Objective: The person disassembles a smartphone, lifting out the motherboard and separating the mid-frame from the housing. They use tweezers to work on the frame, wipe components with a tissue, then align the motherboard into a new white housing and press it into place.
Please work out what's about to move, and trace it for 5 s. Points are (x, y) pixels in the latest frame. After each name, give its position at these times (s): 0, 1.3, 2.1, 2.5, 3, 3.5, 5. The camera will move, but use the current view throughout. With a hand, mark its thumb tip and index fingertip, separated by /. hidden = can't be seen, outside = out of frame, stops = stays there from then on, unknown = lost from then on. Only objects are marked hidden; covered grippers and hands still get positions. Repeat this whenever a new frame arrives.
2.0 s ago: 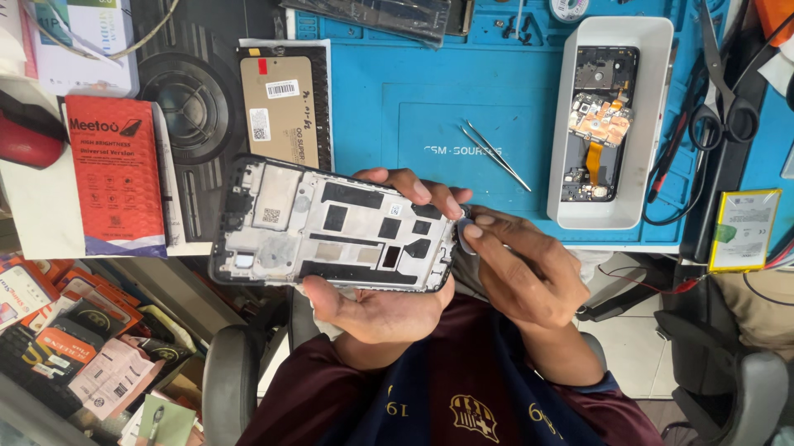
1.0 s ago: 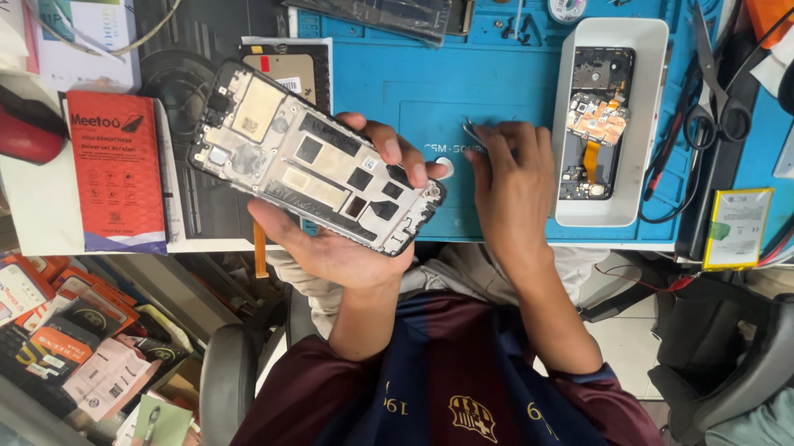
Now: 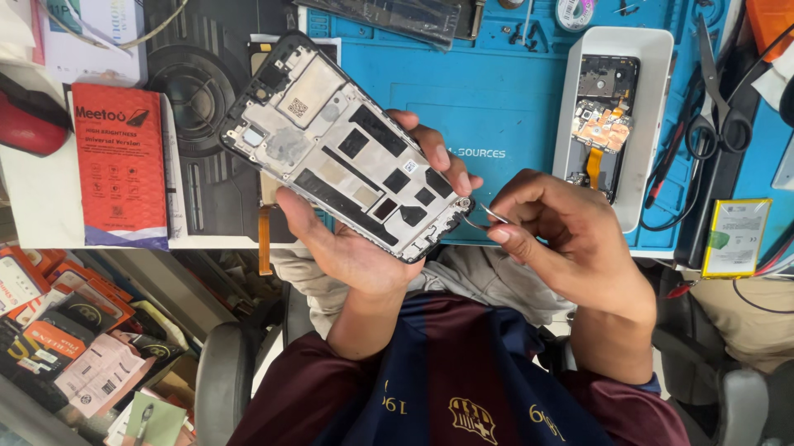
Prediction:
grey phone mid-frame with black pads: (346, 151) (375, 137) (370, 141) (365, 149) (365, 145) (362, 145) (374, 117)
metal tweezers: (494, 218) (500, 208) (496, 218) (497, 215) (526, 201) (516, 220) (539, 210)
left hand: (267, 193)/(402, 129) (313, 172)/(417, 128) (303, 172)/(420, 127) (301, 172)/(416, 128) (305, 169)/(419, 124) (303, 182)/(428, 134) (319, 123)/(410, 92)
right hand: (500, 234)/(500, 217) (496, 223)/(502, 206) (484, 220)/(501, 217) (486, 219)/(501, 214) (481, 231)/(494, 204) (477, 211)/(486, 187) (499, 208)/(496, 209)

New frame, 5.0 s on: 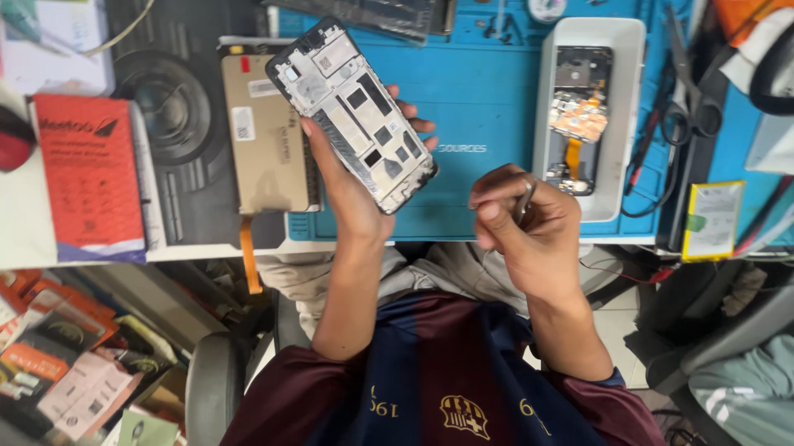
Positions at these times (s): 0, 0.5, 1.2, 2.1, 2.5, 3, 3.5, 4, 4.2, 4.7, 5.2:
grey phone mid-frame with black pads: (351, 116) (392, 141) (404, 149) (38, 269) (171, 162) (135, 154) stops
metal tweezers: (524, 202) (617, 139) (594, 67) (473, 124) (462, 98) (486, 108) stops
gold-backed display panel with flex cable: (267, 134) (267, 134) (267, 134) (267, 134) (267, 134) (287, 131) (275, 133) (271, 131) (267, 128) (274, 123) (283, 119)
white foam sleeve: hidden hidden hidden hidden hidden (331, 83) (321, 90) (317, 90) (314, 95) (373, 124) (381, 133)
left hand: (298, 125)/(390, 90) (380, 109)/(361, 90) (381, 128)/(341, 83) (129, 168)/(38, 117) (183, 127)/(153, 83) (339, 116)/(223, 15) (311, 121)/(226, 52) (308, 126)/outside (303, 125)/outside (312, 123)/(223, 1) (315, 127)/(243, 4)
right hand: (484, 202)/(482, 203) (559, 122)/(558, 123) (584, 72)/(584, 60) (477, 131)/(478, 73) (476, 108)/(459, 72) (376, 133)/(355, 85) (329, 134)/(331, 64) (315, 129)/(333, 58) (311, 126)/(329, 57) (404, 132)/(428, 72) (400, 132)/(402, 94)

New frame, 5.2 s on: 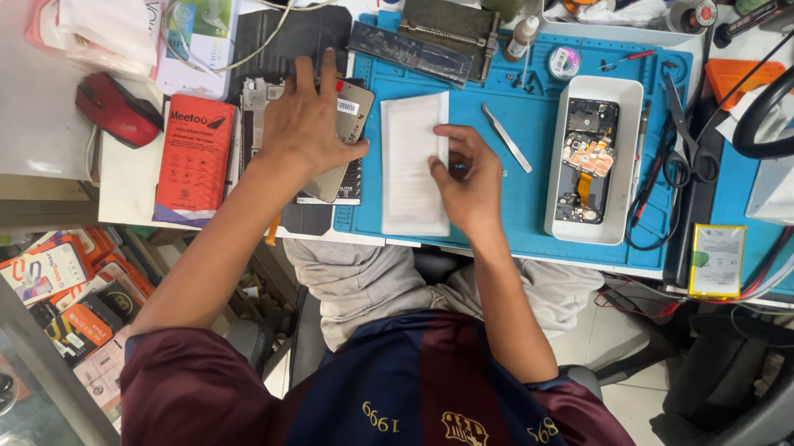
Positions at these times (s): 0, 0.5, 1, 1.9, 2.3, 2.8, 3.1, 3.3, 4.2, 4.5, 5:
white foam sleeve: (416, 164) (441, 153) (420, 144) (329, 131) (100, 131) (211, 95) stops
white phone frame with barcode sticker: hidden hidden hidden (461, 209) (463, 207) (486, 188) (480, 221) (483, 228) (489, 186) (484, 184) (462, 195)
left hand: (361, 154)/(322, 53) (428, 191)/(360, 95) (360, 112)/(386, 58) (213, 141)/(299, 71) outside (106, 92)/outside (373, 211)/(364, 160) (454, 223)/(460, 173) (471, 197)/(464, 183) (472, 198)/(459, 147) (463, 183)/(468, 175)
right hand: (432, 163)/(438, 131) (475, 161)/(491, 118) (489, 215)/(483, 217) (493, 218)/(484, 212) (553, 206)/(534, 205) (584, 198)/(557, 192) (592, 186)/(564, 192) (578, 178)/(556, 187) (527, 208)/(529, 193) (520, 201)/(519, 188) (508, 209)/(508, 197)

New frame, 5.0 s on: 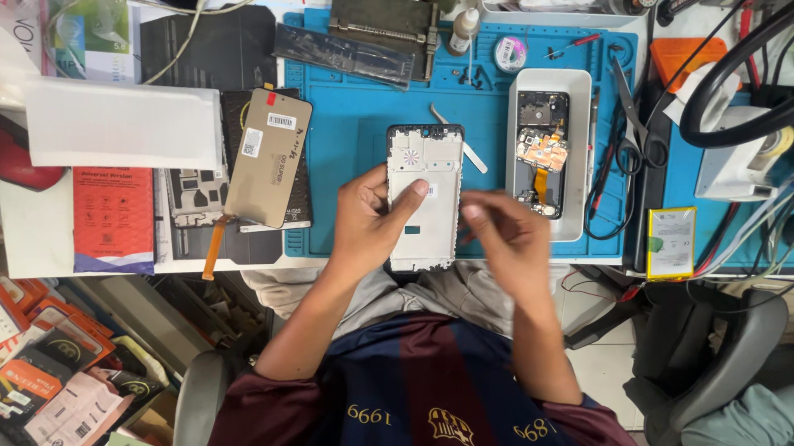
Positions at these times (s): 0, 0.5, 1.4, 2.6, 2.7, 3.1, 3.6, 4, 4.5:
white phone frame with barcode sticker: (423, 197) (426, 201) (441, 203) (454, 216) (451, 213) (408, 238) (426, 232) (464, 233) (467, 233)
motherboard with copper shielding: (541, 149) (544, 148) (580, 158) (570, 149) (589, 147) (563, 172) (554, 183) (475, 184) (471, 188)
orange ribbon flex cable: (541, 186) (541, 186) (541, 186) (541, 186) (545, 163) (543, 161) (539, 158) (533, 153) (533, 153)
left hand: (422, 185)/(427, 175) (429, 187)/(428, 166) (431, 181)/(437, 163) (417, 181)/(441, 172) (414, 178)/(440, 161) (335, 178)/(488, 180) (408, 196)/(470, 173) (464, 215)/(437, 155) (454, 212)/(444, 167)
right hand: (471, 206)/(470, 193) (557, 180)/(570, 132) (599, 190)/(632, 148) (570, 188)/(628, 134) (588, 187)/(645, 129) (569, 208)/(620, 147) (557, 217)/(610, 156) (496, 210)/(526, 159) (496, 206)/(517, 161)

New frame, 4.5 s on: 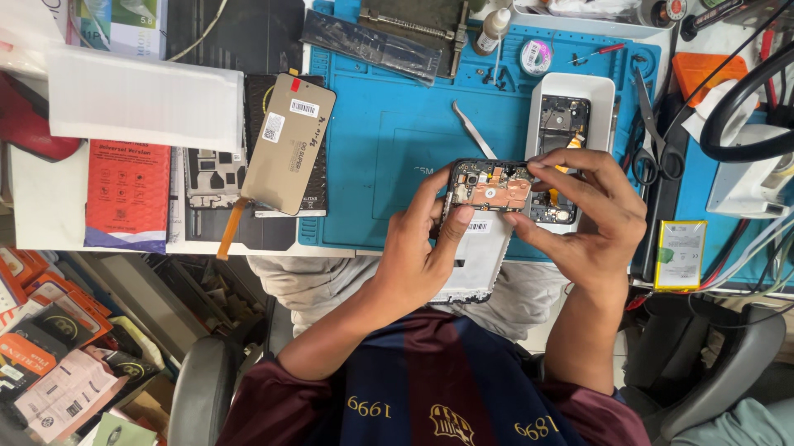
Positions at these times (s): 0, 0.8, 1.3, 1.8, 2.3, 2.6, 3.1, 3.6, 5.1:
white phone frame with barcode sticker: (479, 233) (473, 235) (476, 239) (475, 245) (485, 250) (480, 266) (484, 263) (474, 272) (473, 276)
motherboard with copper shielding: (491, 187) (483, 187) (487, 197) (485, 209) (488, 243) (486, 235) (488, 217) (480, 221) (481, 214)
left hand: (467, 211)/(459, 167) (452, 200)/(459, 175) (452, 200)/(461, 192) (448, 206)/(451, 211) (456, 244)/(464, 233) (447, 227)/(436, 246) (451, 210)/(448, 232) (440, 212)/(441, 226) (452, 223)/(455, 230)
right hand: (509, 209)/(535, 164) (505, 211)/(530, 168) (516, 206)/(532, 176) (516, 214)/(532, 188) (519, 244)/(531, 224) (523, 242)/(538, 217) (518, 233)/(539, 195) (498, 251)/(537, 194) (519, 209)/(520, 196)

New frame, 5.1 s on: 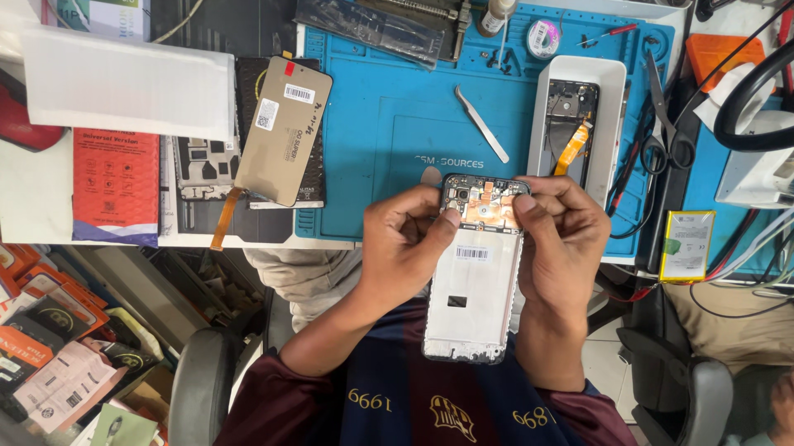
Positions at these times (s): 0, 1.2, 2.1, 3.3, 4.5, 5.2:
white phone frame with barcode sticker: (475, 268) (476, 258) (422, 222) (464, 217) (452, 226) (449, 226)
motherboard with copper shielding: (484, 204) (486, 227) (422, 162) (473, 165) (471, 174) (468, 176)
left hand: (454, 214)/(457, 221) (451, 215)/(450, 205) (382, 153)/(391, 157) (454, 178)/(459, 162) (448, 203)/(450, 145) (447, 207)/(449, 152)
right hand: (523, 199)/(524, 185) (519, 222)/(522, 218) (487, 423)/(468, 390) (503, 175)/(499, 170) (487, 205)/(511, 155) (486, 197)/(508, 162)

